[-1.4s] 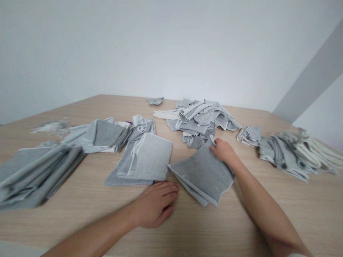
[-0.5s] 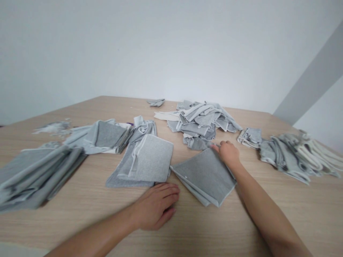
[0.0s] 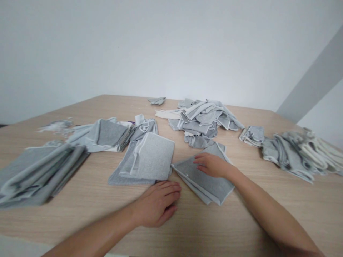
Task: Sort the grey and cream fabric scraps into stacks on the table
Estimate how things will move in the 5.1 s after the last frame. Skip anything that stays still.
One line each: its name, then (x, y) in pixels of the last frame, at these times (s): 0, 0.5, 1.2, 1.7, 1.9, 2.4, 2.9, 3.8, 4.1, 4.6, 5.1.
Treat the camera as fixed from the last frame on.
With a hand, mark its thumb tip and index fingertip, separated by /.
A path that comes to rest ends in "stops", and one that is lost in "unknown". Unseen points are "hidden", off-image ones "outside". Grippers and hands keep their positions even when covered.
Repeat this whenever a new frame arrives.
large folded grey fabric piece: (206, 175) (206, 175) (206, 175) (206, 175) (206, 175) (206, 175) (206, 174) (206, 174) (204, 176) (203, 181) (199, 185)
right hand: (197, 168)/(192, 166) (189, 181)/(183, 180) (198, 163)/(198, 164) (196, 151)/(194, 145) (196, 149)/(196, 148) (203, 150)/(205, 146) (212, 152)/(219, 149) (211, 150)/(213, 152) (205, 150)/(207, 153) (192, 162)/(196, 161) (183, 171)/(187, 170)

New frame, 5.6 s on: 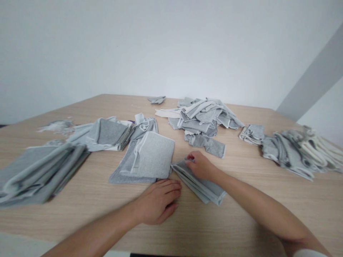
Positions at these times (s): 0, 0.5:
right hand: (187, 162)/(188, 160) (196, 160)/(198, 153)

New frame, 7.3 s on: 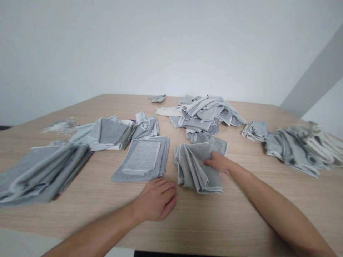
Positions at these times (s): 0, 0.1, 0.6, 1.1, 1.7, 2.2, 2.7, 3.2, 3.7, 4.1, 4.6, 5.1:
large folded grey fabric piece: (197, 168) (203, 171) (254, 182) (270, 170) (263, 155) (269, 157) stops
grey fabric scrap with pale edging: (210, 141) (210, 141) (210, 141) (210, 141) (210, 141) (210, 141) (209, 140) (207, 148) (197, 161) (197, 162) (199, 168) (187, 172)
left hand: (175, 199)/(177, 196) (174, 195)/(176, 192) (175, 194)/(180, 189) stops
right hand: (206, 165)/(203, 160) (212, 167)/(207, 162) (254, 175)/(251, 175) (276, 164)/(277, 163) (272, 152)/(277, 154) (225, 152)/(225, 146) (209, 146)/(208, 147) (203, 156)/(204, 158) (192, 173)/(192, 171) (203, 158)/(206, 153) (205, 161)/(208, 164) (195, 163)/(199, 164)

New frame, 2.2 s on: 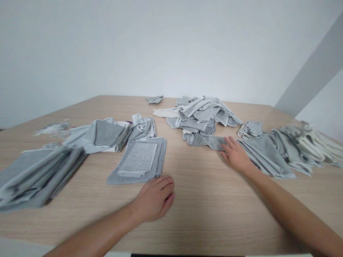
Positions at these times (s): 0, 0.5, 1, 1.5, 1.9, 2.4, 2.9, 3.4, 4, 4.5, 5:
grey fabric scrap with pale edging: (207, 141) (205, 141) (203, 149) (192, 162) (193, 163) (195, 169) (182, 173) (179, 170) (179, 177) (182, 181) (192, 164)
right hand: (221, 152)/(221, 146) (205, 147)/(204, 148) (199, 157)/(200, 159) (188, 173)/(189, 172) (199, 159)/(202, 153) (201, 162)/(204, 164) (191, 164)/(195, 165) (188, 168)/(193, 166) (188, 168)/(194, 171) (195, 160)/(193, 159) (199, 154)/(200, 156)

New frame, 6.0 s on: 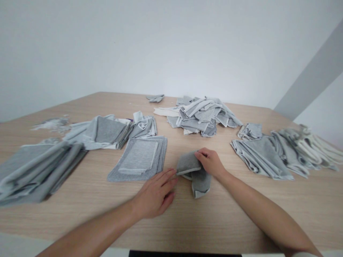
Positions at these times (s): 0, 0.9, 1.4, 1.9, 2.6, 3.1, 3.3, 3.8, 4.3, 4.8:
grey fabric scrap with pale edging: (195, 171) (190, 176) (186, 171) (188, 170) (199, 166) (195, 173) (195, 171) (196, 173) (199, 177) (198, 184)
left hand: (171, 194)/(179, 183) (171, 194)/(176, 171) (171, 193)/(170, 168) (168, 185)/(162, 162) (166, 181)/(161, 160) (164, 179)/(151, 157) (166, 181)/(152, 158) (170, 183)/(159, 158) (173, 191)/(172, 167) (172, 192)/(174, 171)
right hand: (196, 154)/(197, 161) (193, 163)/(194, 168) (194, 187)/(195, 183) (208, 163)/(209, 164) (223, 134)/(222, 134) (221, 137)/(220, 138) (227, 133)/(225, 135) (222, 135)/(219, 137) (216, 145)/(211, 138) (189, 171)/(190, 169)

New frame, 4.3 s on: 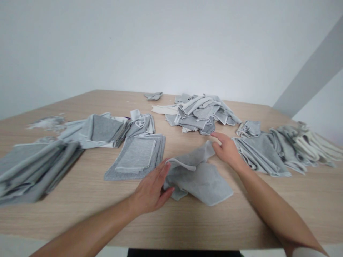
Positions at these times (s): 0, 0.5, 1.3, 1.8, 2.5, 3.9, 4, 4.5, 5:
grey fabric scrap with pale edging: (197, 175) (196, 182) (200, 178) (189, 181) (192, 186) (192, 188) (192, 188) (191, 183) (190, 175)
left hand: (171, 189)/(170, 165) (170, 190)/(172, 169) (169, 194)/(177, 186) (156, 176)/(160, 170) (162, 181)/(167, 168) (165, 182)/(167, 175) (165, 182)/(167, 175) (161, 179)/(165, 175) (158, 178)/(163, 171)
right hand: (214, 143)/(210, 136) (187, 170)/(188, 167) (208, 149)/(202, 143) (213, 145)/(209, 141) (213, 145)/(209, 141) (207, 172)/(201, 173) (207, 165)/(202, 165) (217, 140)/(215, 142) (237, 130)/(231, 131)

